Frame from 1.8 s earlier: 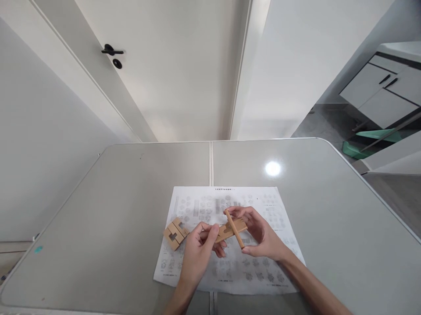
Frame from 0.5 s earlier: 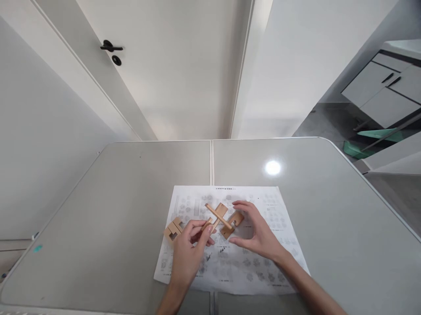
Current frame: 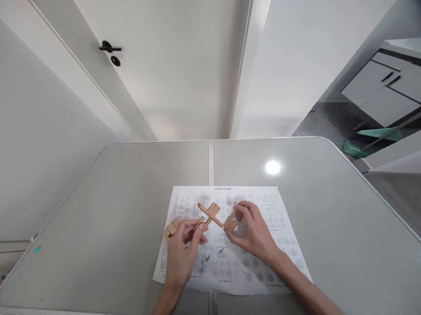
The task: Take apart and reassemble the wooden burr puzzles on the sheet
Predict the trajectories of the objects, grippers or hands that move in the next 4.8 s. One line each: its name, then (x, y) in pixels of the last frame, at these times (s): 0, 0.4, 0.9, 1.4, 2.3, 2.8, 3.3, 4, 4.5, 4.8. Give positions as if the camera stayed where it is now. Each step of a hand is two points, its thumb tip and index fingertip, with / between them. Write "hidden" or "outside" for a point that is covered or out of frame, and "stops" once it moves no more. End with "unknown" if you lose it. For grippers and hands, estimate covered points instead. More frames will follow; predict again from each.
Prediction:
dark flat-slat wooden burr puzzle: (210, 216) (221, 226) (227, 239) (228, 245) (234, 251) (259, 214) (277, 199) stops
dark notched wooden slat: (232, 220) (243, 215) (237, 234) (238, 243) (234, 253) hidden hidden hidden hidden hidden
left hand: (203, 224)/(200, 226) (209, 230)/(211, 231) (221, 240)/(224, 240) (221, 245)/(226, 244) (223, 248)/(226, 247) (205, 247)/(207, 237) (164, 245)/(166, 242) (160, 243)/(162, 241) (161, 243)/(164, 240) (162, 242)/(164, 238)
right hand: (231, 229)/(233, 209) (245, 228)/(249, 203) (243, 260)/(241, 221) (247, 268)/(234, 226) (240, 283)/(236, 230) (265, 219)/(270, 203) (279, 205)/(293, 195) (274, 198)/(283, 190) (290, 202)/(298, 195) (279, 231)/(276, 232)

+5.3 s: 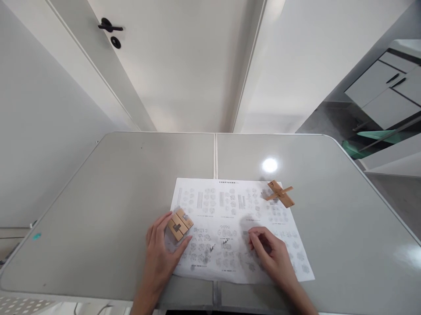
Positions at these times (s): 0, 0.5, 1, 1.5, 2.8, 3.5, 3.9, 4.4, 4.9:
light square-bar wooden burr puzzle: (180, 225) (181, 224) (184, 225) (234, 242) (222, 235) (224, 239) (223, 241) (223, 242) (218, 238)
left hand: (186, 234)/(173, 216) (190, 228)/(177, 210) (192, 229)/(181, 212) (239, 255)/(239, 227) (227, 248)/(218, 219) (230, 256)/(223, 225) (229, 264)/(222, 228) (229, 269)/(222, 231) (224, 259)/(215, 226)
right hand: (252, 235)/(249, 239) (251, 234)/(249, 239) (252, 233)/(248, 239) (253, 233)/(249, 236) (253, 251)/(253, 247) (235, 243)/(230, 234) (234, 241)/(229, 235) (235, 242)/(229, 238) (242, 238)/(240, 233)

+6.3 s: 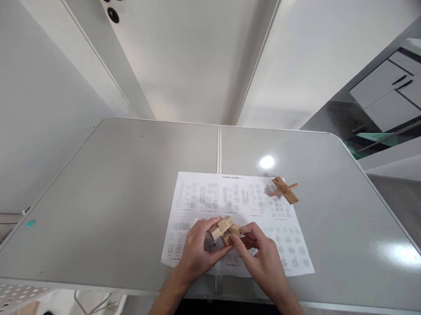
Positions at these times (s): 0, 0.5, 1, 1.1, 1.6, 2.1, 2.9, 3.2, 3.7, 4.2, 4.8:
light square-bar wooden burr puzzle: (224, 230) (226, 231) (221, 232) (224, 237) (226, 242) (233, 236) (285, 212) (284, 214) stops
left hand: (229, 243)/(220, 220) (229, 243)/(224, 222) (230, 252)/(218, 221) (233, 262)/(221, 225) (232, 269)/(227, 228) (235, 261)/(226, 215) (225, 234)/(227, 227) (223, 234)/(226, 227) stops
right hand: (233, 236)/(240, 241) (230, 243)/(233, 245) (243, 236)/(238, 227) (242, 234)/(237, 224) (236, 241)/(242, 255) (244, 231)/(250, 254) (292, 216)/(294, 235) (293, 218)/(294, 236) (301, 227)/(300, 241) (295, 199)/(295, 202) (310, 215)/(309, 219)

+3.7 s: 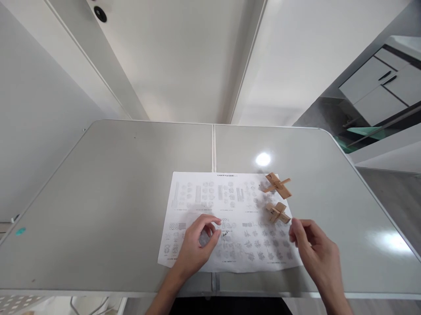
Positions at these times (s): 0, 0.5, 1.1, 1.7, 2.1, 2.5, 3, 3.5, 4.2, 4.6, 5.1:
left hand: (218, 231)/(222, 226) (218, 230)/(221, 227) (217, 230)/(222, 229) (179, 221)/(181, 220) (182, 223)/(184, 223) (185, 223)/(185, 223) (186, 221)/(186, 219) (186, 222)/(186, 221) (184, 208)/(184, 208) (174, 164)/(174, 164) (174, 166)/(174, 165)
right hand: (294, 221)/(293, 235) (288, 194)/(289, 198) (302, 209)/(301, 213) (269, 236)/(272, 253) (269, 235)/(270, 249) (271, 233)/(273, 249) (272, 232)/(271, 246) (271, 232)/(271, 246) (271, 233)/(270, 246) (269, 231)/(268, 244) (270, 230)/(268, 243)

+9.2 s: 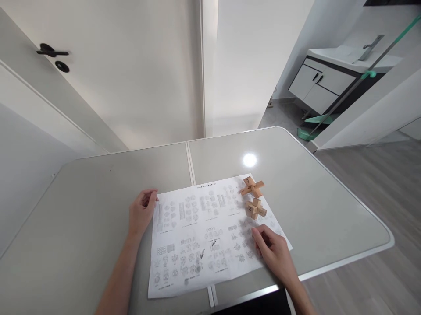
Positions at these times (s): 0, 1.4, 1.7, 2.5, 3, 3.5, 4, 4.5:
dark flat-slat wooden burr puzzle: (252, 187) (252, 187) (252, 188) (205, 206) (197, 212) (198, 210) (199, 209) (197, 218)
left hand: (156, 193)/(157, 193) (156, 194)/(158, 194) (156, 194)/(158, 194) (189, 214)/(187, 206) (192, 218)/(192, 219) (191, 219)/(194, 220) (192, 220)/(193, 221) (190, 215)/(191, 218)
right hand: (253, 230)/(257, 244) (269, 202)/(271, 216) (261, 181)/(264, 183) (214, 202)/(212, 199) (205, 213)/(203, 208) (208, 212)/(205, 207) (209, 210)/(207, 206) (197, 238)/(200, 199)

